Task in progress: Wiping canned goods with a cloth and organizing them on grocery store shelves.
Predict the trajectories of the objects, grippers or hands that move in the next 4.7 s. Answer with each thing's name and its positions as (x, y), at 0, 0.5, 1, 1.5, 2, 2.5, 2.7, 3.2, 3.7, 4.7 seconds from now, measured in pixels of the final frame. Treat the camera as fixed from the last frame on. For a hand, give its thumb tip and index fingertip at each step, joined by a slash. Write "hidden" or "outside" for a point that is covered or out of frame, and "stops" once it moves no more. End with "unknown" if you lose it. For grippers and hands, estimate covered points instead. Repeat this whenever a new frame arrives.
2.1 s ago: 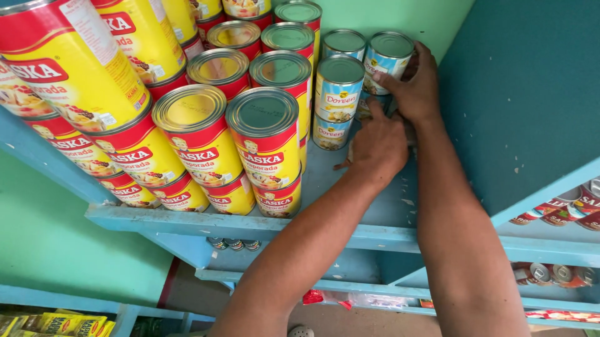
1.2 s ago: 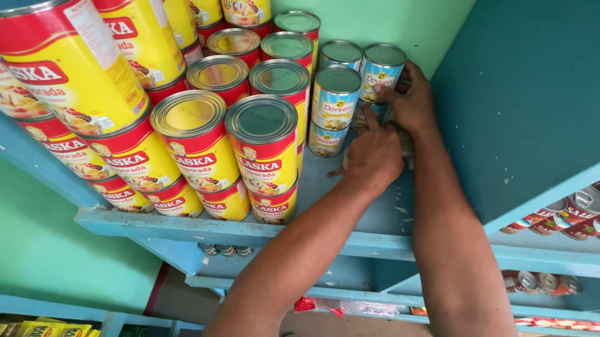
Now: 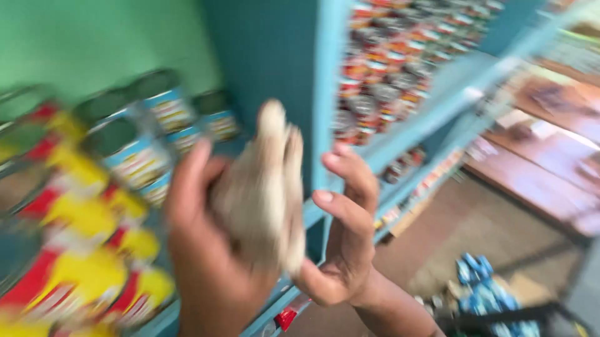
beige striped cloth: (262, 195) (337, 285) outside outside outside outside outside outside outside (394, 318)
left hand: (265, 213)/(213, 157) (317, 294)/(324, 277) outside outside outside outside outside outside outside (386, 320)/(388, 296)
right hand: (279, 258)/(308, 196) (359, 311)/(372, 268) outside outside outside outside outside outside outside outside

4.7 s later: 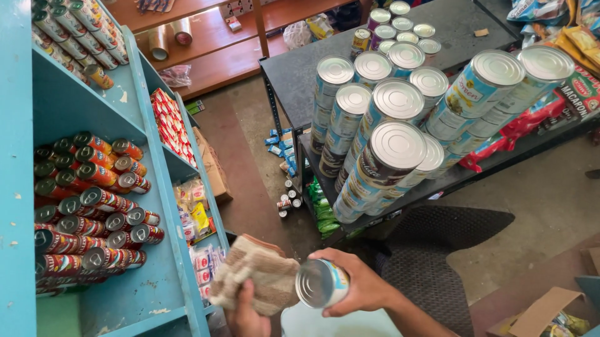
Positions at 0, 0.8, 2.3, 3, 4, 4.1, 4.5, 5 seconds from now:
beige striped cloth: (255, 276) (292, 293) (296, 305) (310, 316) (307, 309) (299, 303) (290, 284) (292, 285)
light blue Doreen milk can: (322, 283) (314, 287) (300, 275) (307, 274) (302, 277) (313, 288) (308, 277) (307, 292)
left hand: (251, 288)/(237, 270) (300, 297)/(293, 282) (296, 313)/(292, 295) (306, 323)/(298, 307) (313, 318)/(303, 292) (306, 309)/(297, 285) (294, 296)/(286, 269) (294, 290)/(292, 284)
right hand: (326, 317)/(312, 260) (311, 315)/(298, 267) (309, 295)/(298, 254) (315, 294)/(308, 250) (315, 308)/(297, 264) (314, 315)/(297, 272) (312, 299)/(302, 257) (313, 305)/(295, 273)

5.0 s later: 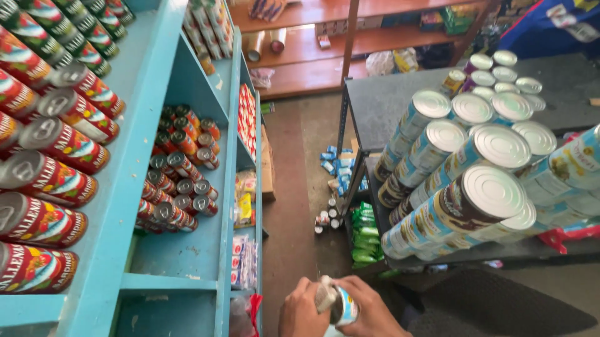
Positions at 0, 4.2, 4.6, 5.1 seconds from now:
beige striped cloth: (324, 295) (294, 288) (274, 297) (293, 273)
light blue Doreen milk can: (341, 306) (311, 313) (325, 290) (310, 317)
left hand: (326, 300)/(324, 293) (290, 299)/(300, 298) (274, 300)/(273, 284) (293, 280)/(307, 275)
right hand: (340, 322)/(332, 284) (309, 316)/(308, 298) (322, 315)/(323, 265) (310, 325)/(296, 302)

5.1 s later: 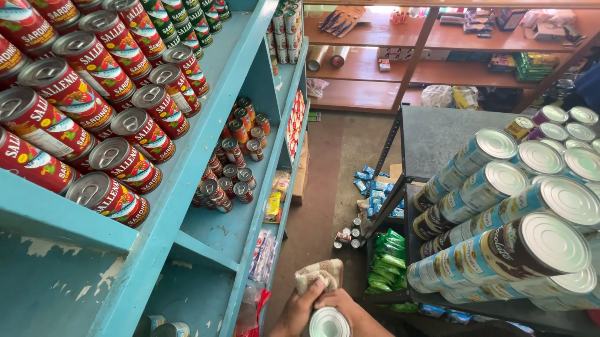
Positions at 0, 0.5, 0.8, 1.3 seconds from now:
beige striped cloth: (319, 278) (306, 268) (309, 270) (326, 261)
light blue Doreen milk can: (329, 325) (331, 284) (350, 262) (349, 280)
left hand: (318, 285)/(331, 284) (308, 270)/(323, 267) (323, 287)/(313, 258) (335, 275)/(332, 244)
right hand: (328, 333)/(318, 306) (322, 298)/(342, 261) (353, 259)/(365, 236) (360, 278)/(354, 248)

